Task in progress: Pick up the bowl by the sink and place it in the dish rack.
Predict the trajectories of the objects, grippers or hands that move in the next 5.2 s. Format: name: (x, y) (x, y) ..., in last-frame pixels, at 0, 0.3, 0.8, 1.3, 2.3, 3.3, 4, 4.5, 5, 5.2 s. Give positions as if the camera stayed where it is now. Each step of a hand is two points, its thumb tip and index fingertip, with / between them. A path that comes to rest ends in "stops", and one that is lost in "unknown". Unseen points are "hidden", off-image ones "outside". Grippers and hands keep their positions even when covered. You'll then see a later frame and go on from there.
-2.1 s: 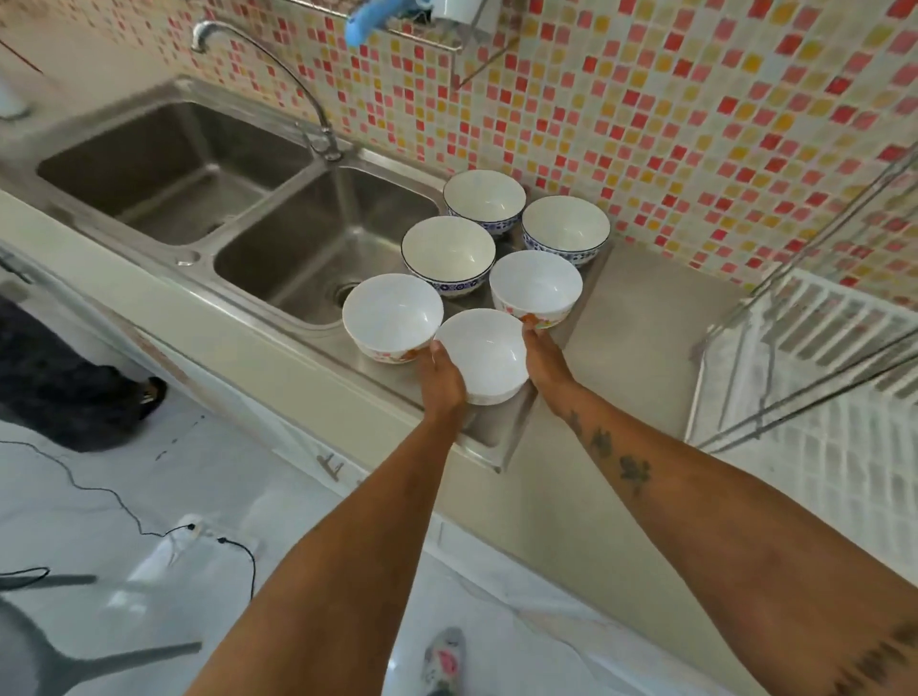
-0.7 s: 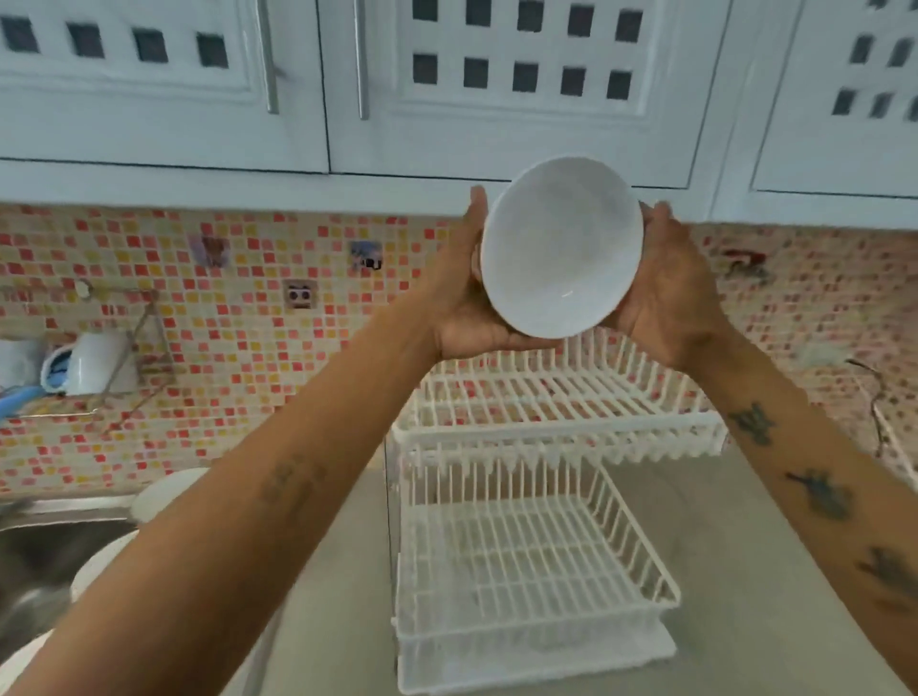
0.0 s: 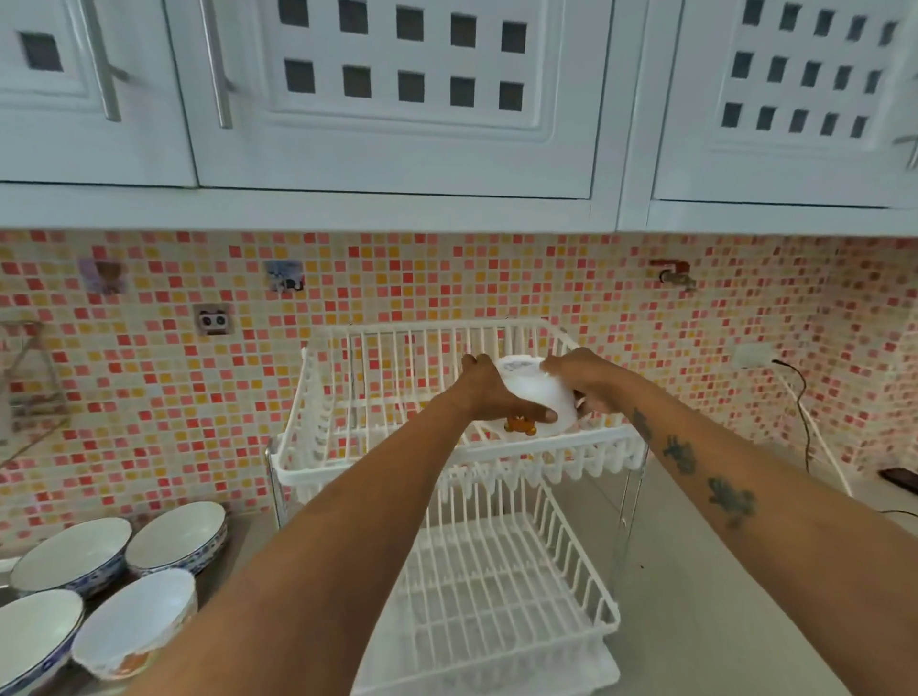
white bowl with bear print: (534, 397) (537, 403) (524, 420) stops
white bowl with bear print: outside outside outside outside outside (45, 441) (497, 288) (530, 348) (539, 391) (540, 393)
left hand: (551, 414)/(494, 362) (552, 425)/(494, 365) (446, 319)/(414, 299) outside outside outside (431, 225)/(463, 268) (549, 375)/(498, 322) (546, 420)/(504, 351) (545, 425)/(505, 355)
right hand: (540, 368)/(549, 373) (558, 374)/(555, 385) (474, 291)/(472, 312) outside outside (95, 432)/(125, 401) (545, 288)/(529, 250) (531, 323)/(532, 328) (547, 364)/(537, 359) (551, 370)/(538, 371)

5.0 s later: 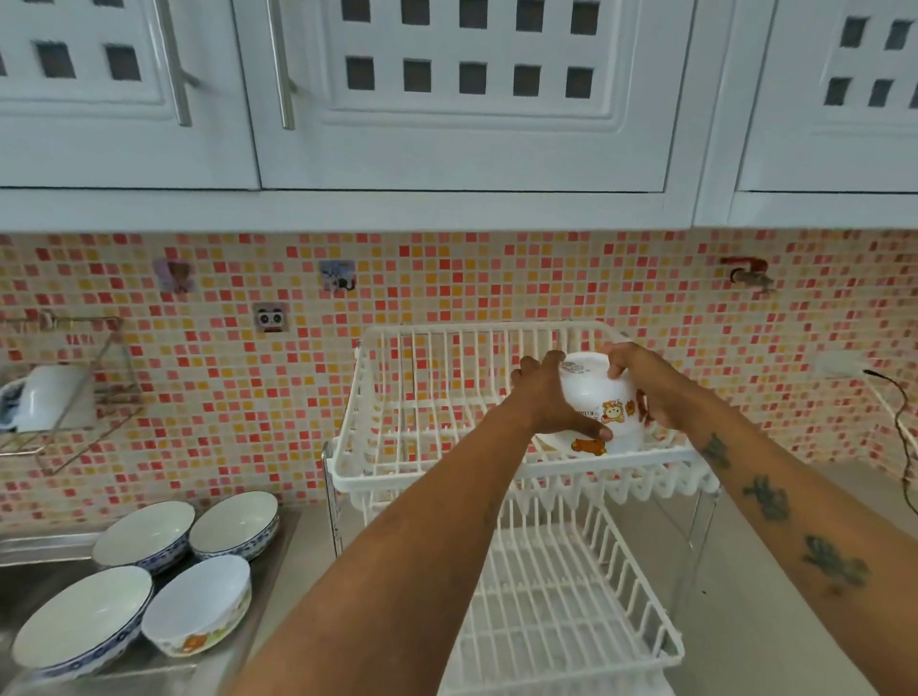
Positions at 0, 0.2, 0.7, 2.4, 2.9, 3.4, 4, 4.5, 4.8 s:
white bowl with bear print: (597, 399) (598, 402) (588, 416) stops
white bowl with bear print: (198, 606) (198, 606) (198, 606) (199, 603) (138, 478) (357, 296) (561, 307) (586, 355) (594, 390)
left hand: (607, 433)/(560, 356) (606, 438)/(561, 360) (514, 368)/(493, 346) (139, 594)/(166, 612) (66, 487)/(100, 473) (294, 274)/(330, 254) (540, 263)/(535, 297) (619, 356)/(536, 319) (600, 363)/(537, 353)
right hand: (610, 372)/(597, 366) (614, 379)/(598, 379) (529, 321)/(532, 318) (232, 567)/(240, 575) (196, 429)/(186, 422) (459, 252)/(434, 273) (610, 253)/(598, 275) (598, 310)/(588, 314) (602, 352)/(594, 344)

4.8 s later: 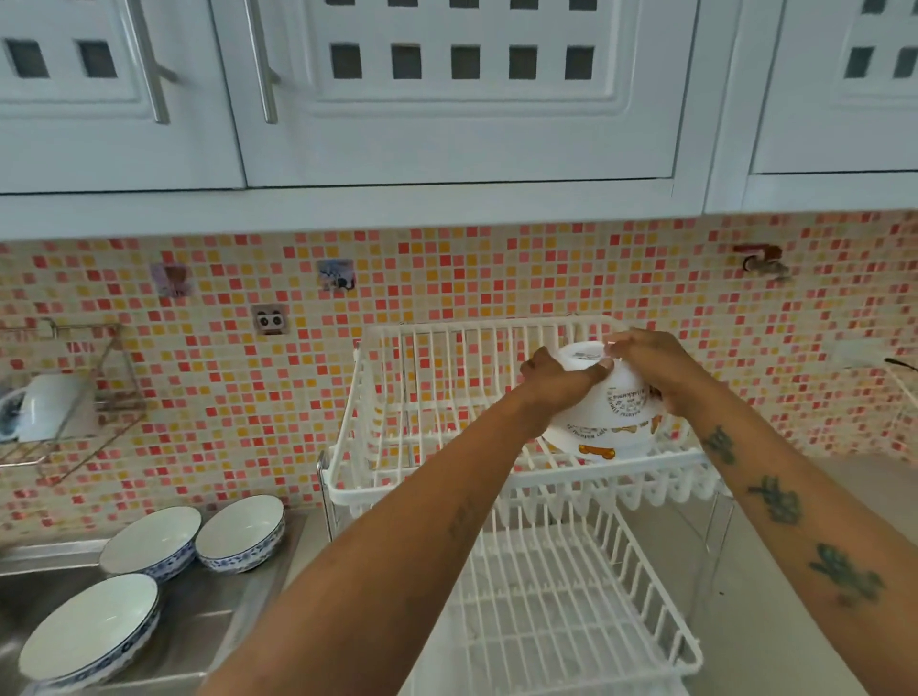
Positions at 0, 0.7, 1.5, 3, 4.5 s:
blue-patterned ceramic bowl: (90, 630) (90, 630) (90, 630) (108, 628) (386, 312)
left hand: (608, 360)/(541, 350) (608, 363)/(545, 355) (79, 335)/(107, 355) (33, 641)/(46, 642) (332, 269)/(378, 312)
right hand: (610, 348)/(601, 340) (625, 351)/(604, 343) (179, 308)/(148, 303) (123, 630)/(143, 602) (458, 232)/(411, 271)

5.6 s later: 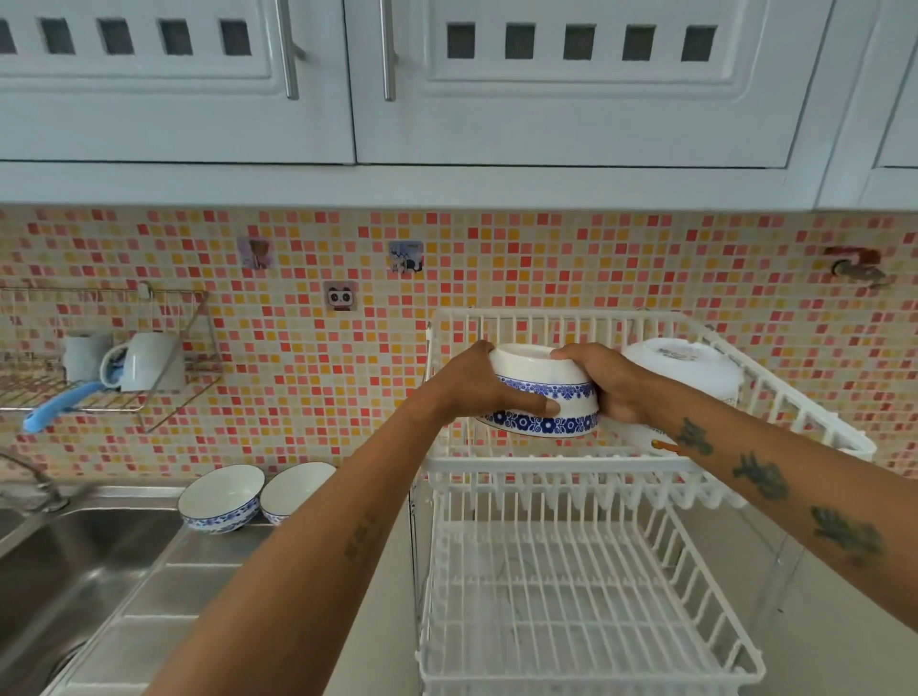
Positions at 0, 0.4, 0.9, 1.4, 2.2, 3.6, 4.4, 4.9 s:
blue-patterned ceramic bowl: (539, 390) (535, 397) (532, 402) (530, 408) (526, 428) stops
blue floral ceramic bowl: (296, 492) (296, 492) (296, 492) (296, 492) (296, 492) (296, 492) (295, 477) (248, 369)
left hand: (550, 406)/(509, 360) (544, 414)/(503, 362) (540, 425)/(500, 365) (539, 448)/(503, 367) (490, 405)/(488, 382) (241, 485)/(261, 502) (274, 507)/(268, 488) unknown
right hand: (551, 354)/(535, 367) (548, 362)/(534, 369) (545, 368)/(531, 371) (544, 374)/(536, 364) (451, 273)/(432, 256) (329, 460)/(328, 470) (317, 493)/(333, 460) (335, 392)/(309, 310)

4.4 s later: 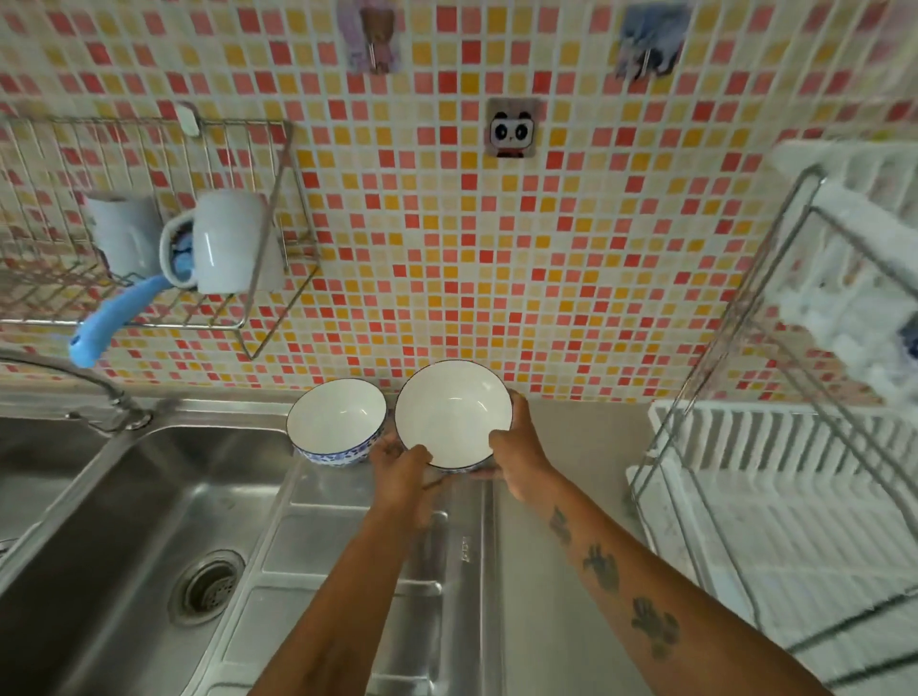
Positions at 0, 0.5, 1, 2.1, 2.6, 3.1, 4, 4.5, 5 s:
blue floral ceramic bowl: (453, 415) (776, 324) hidden outside outside outside outside outside outside
right hand: (489, 438)/(496, 390) outside unknown

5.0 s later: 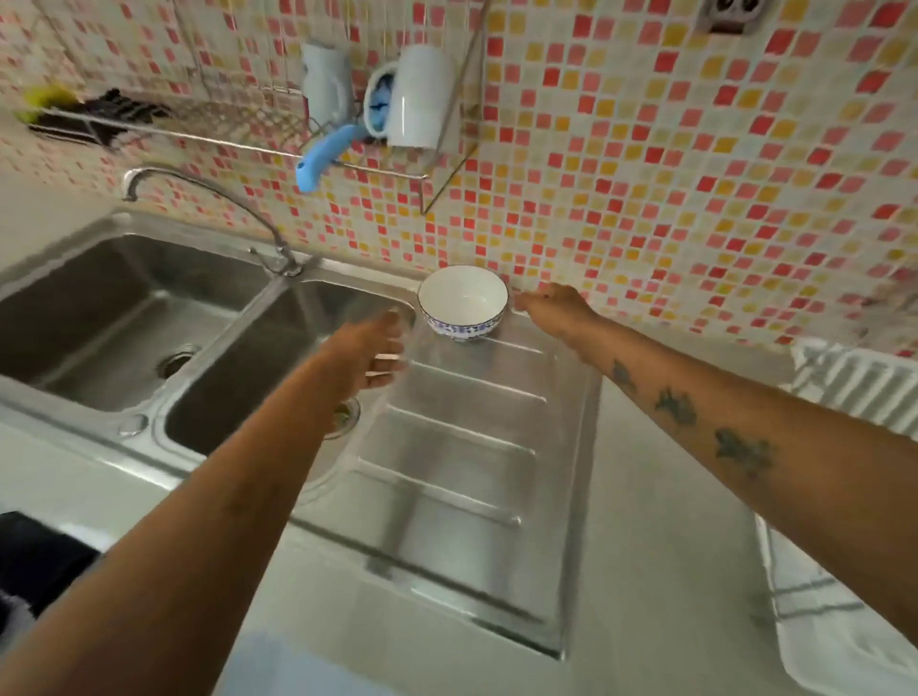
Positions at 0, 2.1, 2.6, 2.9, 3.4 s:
blue floral ceramic bowl: (463, 301) hidden hidden outside outside

